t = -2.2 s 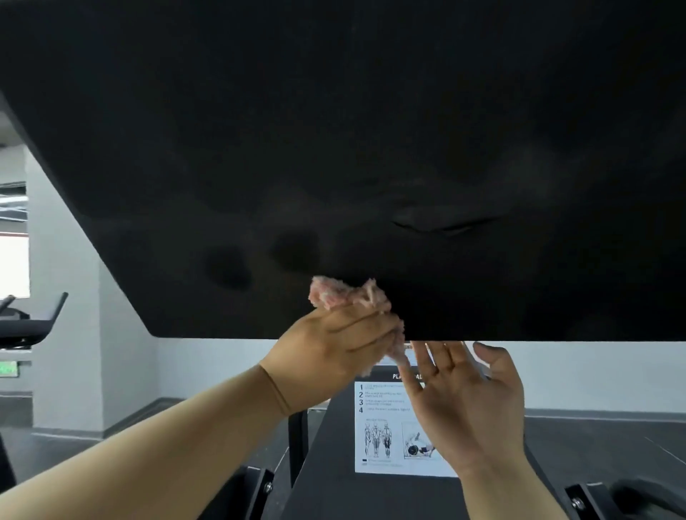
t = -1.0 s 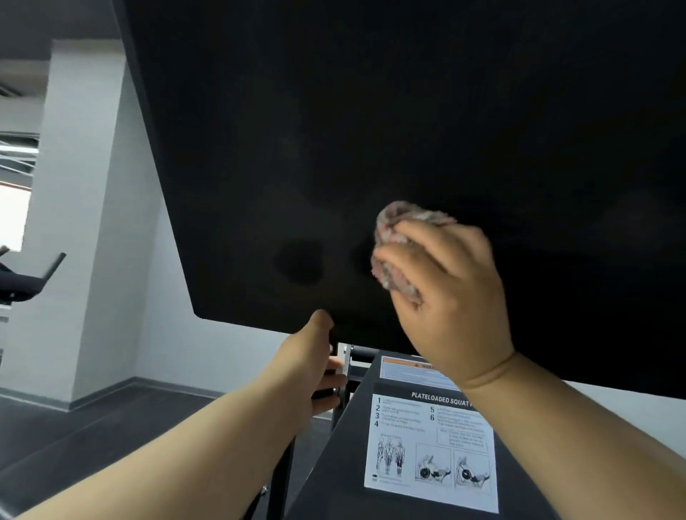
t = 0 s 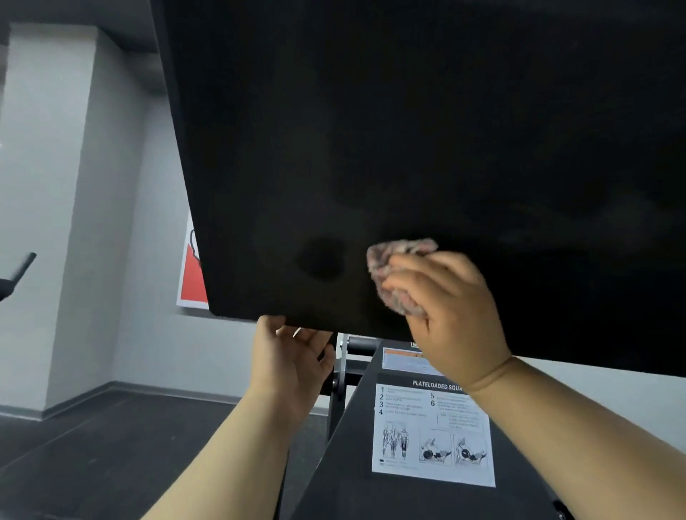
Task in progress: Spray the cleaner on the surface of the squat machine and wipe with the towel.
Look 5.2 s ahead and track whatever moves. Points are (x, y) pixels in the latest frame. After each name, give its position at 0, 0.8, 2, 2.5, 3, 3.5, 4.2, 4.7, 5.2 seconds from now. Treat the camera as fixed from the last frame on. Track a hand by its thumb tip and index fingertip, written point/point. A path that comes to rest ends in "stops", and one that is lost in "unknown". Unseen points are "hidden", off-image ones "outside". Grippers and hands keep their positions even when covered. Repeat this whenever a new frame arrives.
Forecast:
pink and grey striped towel: (397, 271) (350, 279) (312, 272) (295, 298) (283, 266) (297, 204) (231, 301) (213, 307) (205, 302)
left hand: (296, 313)/(305, 314) (288, 313)/(307, 311) (237, 297)/(266, 294) (239, 300)/(271, 298) (234, 300)/(273, 298) (230, 306)/(274, 300) (209, 299)/(250, 291) (222, 291)/(254, 289) (195, 298)/(236, 301)
right hand: (406, 284)/(387, 277) (363, 298)/(336, 281) (334, 288)/(307, 279) (320, 303)/(293, 293) (304, 278)/(280, 270) (317, 207)/(290, 188) (231, 314)/(224, 315) (220, 306)/(211, 301) (210, 313)/(200, 307)

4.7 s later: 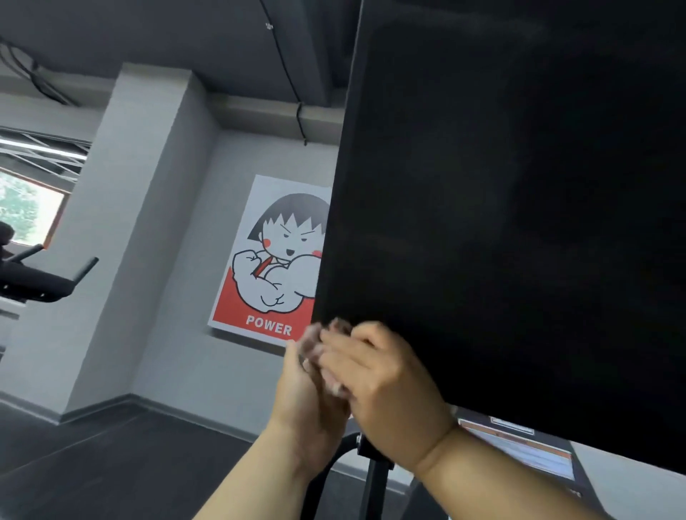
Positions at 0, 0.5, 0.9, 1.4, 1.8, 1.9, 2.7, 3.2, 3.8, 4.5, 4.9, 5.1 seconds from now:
pink and grey striped towel: (324, 352) (312, 344) (408, 180) (560, 68) (582, 189) outside (660, 387) outside (655, 469) outside outside outside
left hand: (319, 332)/(356, 335) (290, 335)/(336, 346) (297, 321)/(327, 326) (343, 267)/(357, 210) (445, 303)/(464, 227) (449, 274)/(457, 194) (575, 380)/(615, 309) (673, 395)/outside (632, 461)/(659, 401) outside outside outside
right hand: (335, 353)/(320, 344) (319, 358)/(304, 348) (433, 173)/(410, 161) (572, 47)/(551, 67) (598, 165)/(564, 172) outside outside/(660, 387) outside (660, 458)/(665, 448) outside outside outside

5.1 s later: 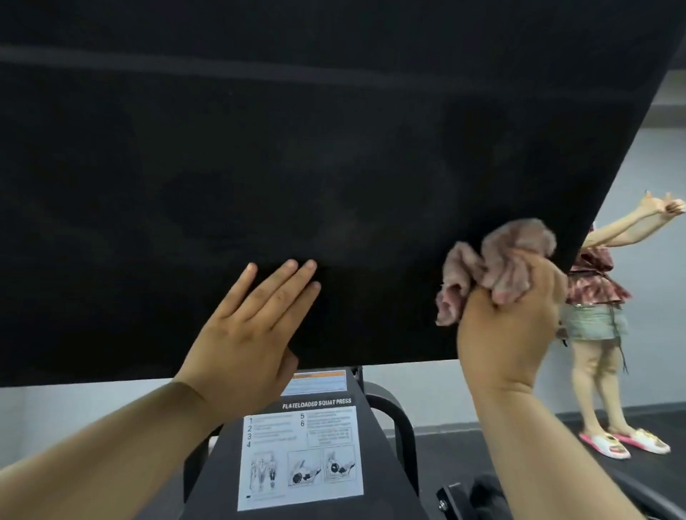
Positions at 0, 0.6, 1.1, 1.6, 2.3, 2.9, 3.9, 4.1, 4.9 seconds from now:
pink and grey striped towel: (495, 268) (300, 404) outside outside outside outside outside outside outside
left hand: (285, 340)/(309, 282) (294, 408)/(287, 395) (257, 509)/outside outside outside outside outside outside outside
right hand: (480, 285)/(491, 267) (292, 389)/(291, 402) outside outside outside outside outside outside outside

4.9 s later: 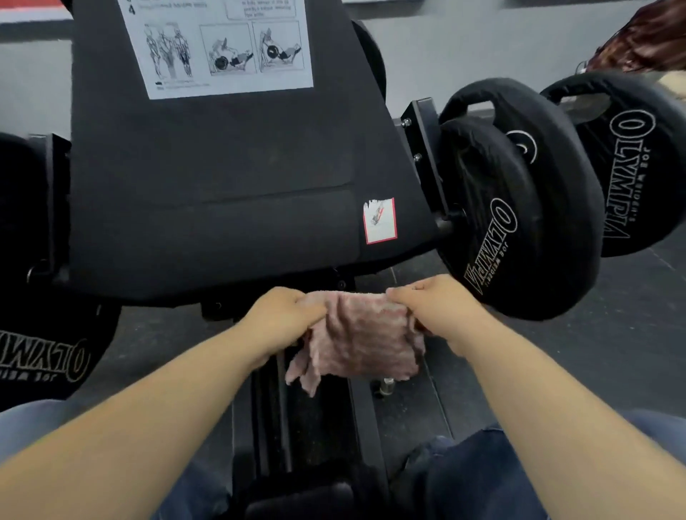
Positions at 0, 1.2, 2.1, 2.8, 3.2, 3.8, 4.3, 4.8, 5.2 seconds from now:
pink and grey striped towel: (357, 338) (356, 354) (461, 341) outside outside outside outside hidden hidden
small clear spray bottle with white cap: (387, 386) (385, 385) (511, 365) outside outside outside hidden hidden hidden
left hand: (323, 309)/(310, 326) (355, 340)/(358, 339) (482, 307)/(491, 309) outside outside outside outside unknown
right hand: (384, 293)/(399, 313) (386, 382)/(386, 375) (509, 347)/(518, 347) outside outside outside outside unknown

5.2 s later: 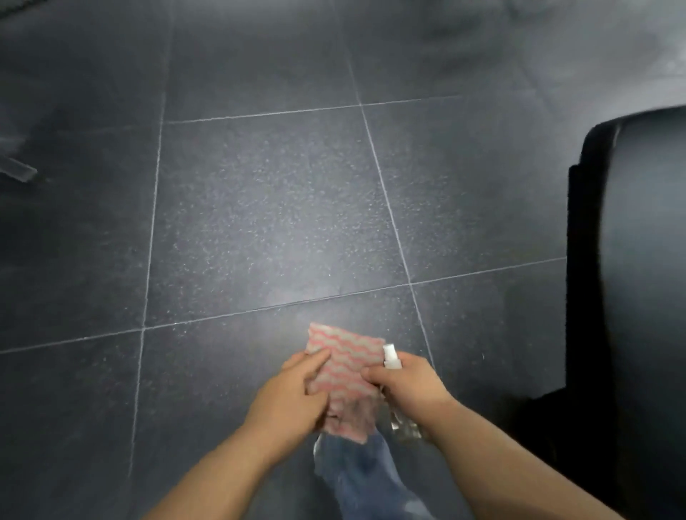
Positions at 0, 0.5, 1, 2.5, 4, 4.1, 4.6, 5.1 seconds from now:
pink and grey striped towel: (345, 378) (428, 175) (545, 46) outside outside outside outside outside
small clear spray bottle with white cap: (399, 395) (498, 155) outside outside outside outside outside outside
left hand: (323, 387)/(333, 343) (447, 129)/(457, 107) outside outside outside outside outside outside
right hand: (363, 382)/(360, 375) (475, 131)/(472, 139) outside outside outside outside outside outside

